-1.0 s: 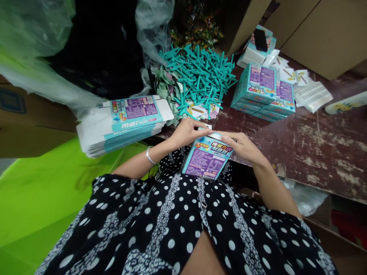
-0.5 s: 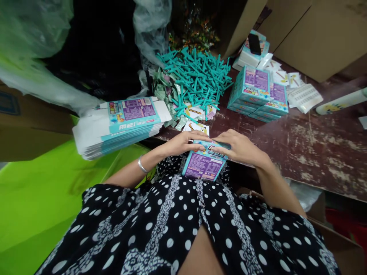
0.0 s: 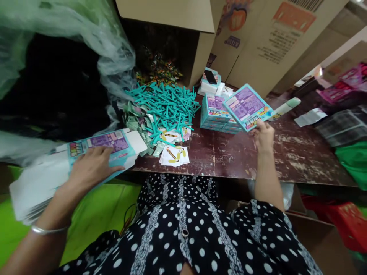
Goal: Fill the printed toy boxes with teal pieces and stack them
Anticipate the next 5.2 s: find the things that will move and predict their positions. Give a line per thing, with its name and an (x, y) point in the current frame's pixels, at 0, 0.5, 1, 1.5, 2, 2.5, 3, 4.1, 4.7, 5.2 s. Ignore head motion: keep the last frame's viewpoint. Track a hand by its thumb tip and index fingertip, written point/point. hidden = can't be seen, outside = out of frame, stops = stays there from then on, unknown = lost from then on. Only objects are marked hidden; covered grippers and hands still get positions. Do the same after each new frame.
teal and purple printed toy box: (248, 108) (238, 109) stops
teal and purple printed toy box: (95, 151) (97, 154) (124, 168) (163, 189) (166, 174) (181, 172) (176, 180) (177, 182) (160, 191) (129, 204)
left hand: (120, 160)/(111, 151) (116, 160)/(115, 159) unknown
right hand: (257, 117)/(258, 123) (239, 115)/(239, 123) (217, 132)/(216, 124) (191, 190)/(184, 187) (197, 157)/(192, 147) (199, 148)/(195, 148) (190, 154)/(193, 155) (188, 167)/(185, 151) (189, 166)/(187, 166) (174, 165)/(172, 156)

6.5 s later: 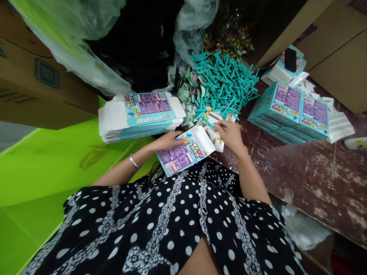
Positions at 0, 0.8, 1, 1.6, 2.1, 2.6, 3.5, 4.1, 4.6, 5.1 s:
teal and purple printed toy box: (181, 154) (181, 152) (182, 152) (181, 150) (181, 149) (194, 146) (207, 143) (205, 145) (205, 143) (215, 155)
small pink paper packet: (230, 120) (229, 121) (211, 128) hidden hidden hidden hidden hidden hidden hidden
teal plastic piece: hidden hidden hidden (180, 77) (200, 56) (229, 107) hidden hidden hidden hidden
black perforated plastic piece: hidden hidden hidden hidden (191, 76) (214, 118) hidden hidden hidden hidden
clear bag of colorful beads: hidden hidden hidden hidden hidden hidden hidden (222, 34) (250, 66) (233, 128)
left hand: (189, 143)/(186, 142) (188, 142)/(184, 141) (189, 141)/(185, 141) (189, 140)/(183, 139) (188, 138)/(184, 138) (197, 135)/(190, 130) (207, 130)/(198, 126) (206, 133)/(201, 133) (205, 129)/(200, 129) (218, 142)/(211, 137)
right hand: (212, 127)/(210, 130) (228, 123)/(226, 120) (209, 126)/(208, 125) (190, 85)/(186, 81) (200, 70)/(207, 72) (231, 120)/(247, 123) (216, 116)/(217, 123) (208, 41)/(210, 41) (253, 41)/(246, 48) (232, 115)/(228, 117)

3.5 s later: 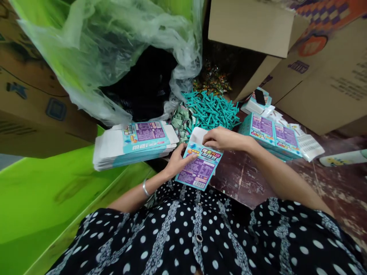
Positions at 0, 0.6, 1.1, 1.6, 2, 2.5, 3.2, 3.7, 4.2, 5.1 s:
teal and purple printed toy box: (199, 167) (198, 170) (198, 168) (206, 178) (203, 179) (205, 174) (207, 179) (205, 184) (205, 188) (206, 191)
clear bag of colorful beads: hidden (206, 80) (229, 103) (221, 152) (224, 149) (221, 151) (220, 160) hidden hidden hidden
left hand: (198, 155)/(191, 151) (198, 157)/(194, 156) (197, 153)/(192, 153) (209, 165)/(203, 160) (207, 166)/(202, 162) (206, 162)/(199, 156) (211, 169)/(202, 161) (205, 169)/(202, 155) (205, 161)/(198, 163) (209, 175)/(212, 173)
right hand: (206, 142)/(207, 148) (196, 84)/(198, 84) (228, 88)/(224, 91) (219, 141)/(216, 143) (221, 139)/(219, 140) (225, 139)/(225, 136) (214, 156)/(218, 161) (226, 169)/(223, 166) (226, 172)/(226, 173) (222, 177)/(212, 169)

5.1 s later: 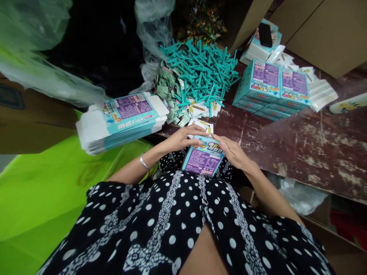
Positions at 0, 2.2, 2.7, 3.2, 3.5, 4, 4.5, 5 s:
teal and purple printed toy box: (204, 157) (277, 70) stops
teal and purple printed toy box: (126, 113) (194, 148) (208, 129) (204, 147) (203, 151) (204, 151) (202, 148) (191, 155)
left hand: (205, 141)/(208, 138) (205, 127)/(204, 128) (197, 118)/(191, 113) (198, 119)/(196, 127) (198, 121)/(192, 126) (204, 126)/(205, 128) (192, 130)/(194, 124) (194, 154)/(197, 131)
right hand: (219, 141)/(209, 135) (212, 158)/(205, 154) (236, 117)/(242, 95) (221, 125)/(218, 130) (216, 128)/(221, 132) (214, 130)/(207, 130) (211, 145)/(213, 122) (214, 138)/(213, 137)

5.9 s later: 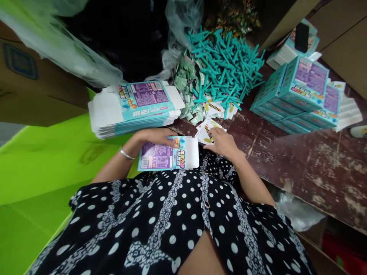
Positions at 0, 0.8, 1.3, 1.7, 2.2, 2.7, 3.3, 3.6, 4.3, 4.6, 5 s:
teal and purple printed toy box: (165, 155) (160, 152) (168, 147) (176, 148) (174, 148) (178, 148) (187, 139) (190, 141) (188, 141) (191, 137) (204, 137)
small white instruction card: (209, 131) (208, 131) (218, 126) (201, 134) hidden hidden hidden hidden hidden hidden hidden
teal plastic piece: hidden hidden hidden hidden hidden (225, 99) (225, 115) hidden hidden hidden hidden
black perforated plastic piece: hidden hidden hidden hidden hidden hidden hidden hidden (157, 38) (214, 71) (209, 103)
left hand: (179, 149)/(178, 145) (174, 146)/(176, 140) (179, 140)/(178, 135) (185, 139)/(181, 136) (183, 138)/(179, 137) (186, 137)/(183, 135) (191, 127)/(188, 126) (192, 128)/(189, 126) (193, 128)/(188, 128) (193, 124)/(189, 124) (204, 122)/(198, 121)
right hand: (206, 144)/(208, 135) (201, 145)/(204, 138) (224, 125)/(222, 129) (201, 123)/(201, 128) (202, 117)/(199, 118) (230, 100)/(224, 100) (216, 112)/(222, 111) (199, 112)/(194, 112) (162, 36)/(162, 32) (205, 50)/(212, 50) (216, 115)/(226, 118)

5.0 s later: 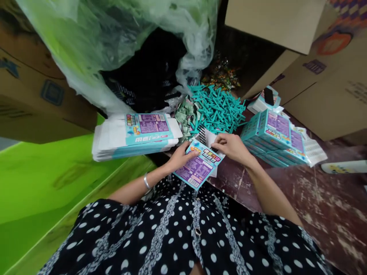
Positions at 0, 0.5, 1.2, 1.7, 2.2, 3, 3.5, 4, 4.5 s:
teal and purple printed toy box: (198, 165) (198, 158) (195, 156) (198, 162) (208, 169) (207, 167) (208, 178) (206, 186) (208, 191)
clear bag of colorful beads: hidden (217, 79) (222, 79) (242, 117) (229, 148) (220, 148) hidden hidden hidden
left hand: (199, 152)/(193, 150) (198, 150)/(192, 146) (195, 143)/(191, 143) (203, 147)/(196, 146) (210, 155)/(204, 151) (208, 157)/(201, 150) (212, 168)/(204, 159) (208, 171)/(204, 155) (212, 162)/(202, 161)
right hand: (210, 147)/(218, 150) (214, 87)/(210, 85) (226, 72)/(226, 72) (231, 105)/(231, 105) (212, 133)/(216, 137) (229, 148)/(226, 145) (220, 159)/(228, 170) (227, 176)/(227, 168) (226, 175)/(230, 177)

